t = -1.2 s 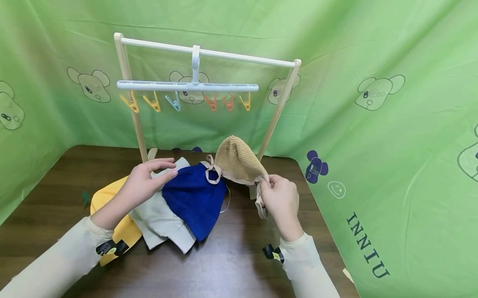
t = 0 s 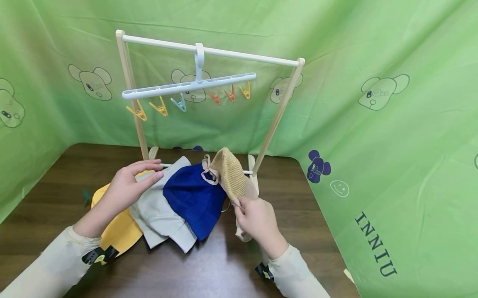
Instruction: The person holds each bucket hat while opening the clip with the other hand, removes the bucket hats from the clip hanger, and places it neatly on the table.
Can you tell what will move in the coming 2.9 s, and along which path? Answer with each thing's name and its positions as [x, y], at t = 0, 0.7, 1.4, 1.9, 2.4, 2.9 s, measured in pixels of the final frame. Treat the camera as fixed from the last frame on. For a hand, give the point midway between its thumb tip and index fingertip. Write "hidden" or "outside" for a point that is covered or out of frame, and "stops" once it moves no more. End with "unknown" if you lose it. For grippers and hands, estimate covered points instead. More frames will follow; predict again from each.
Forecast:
tan woven bucket hat with pink brim: [234, 180] [225, 189] stops
right hand: [252, 208] [236, 219] [236, 222] [237, 221] [238, 222] [233, 223]

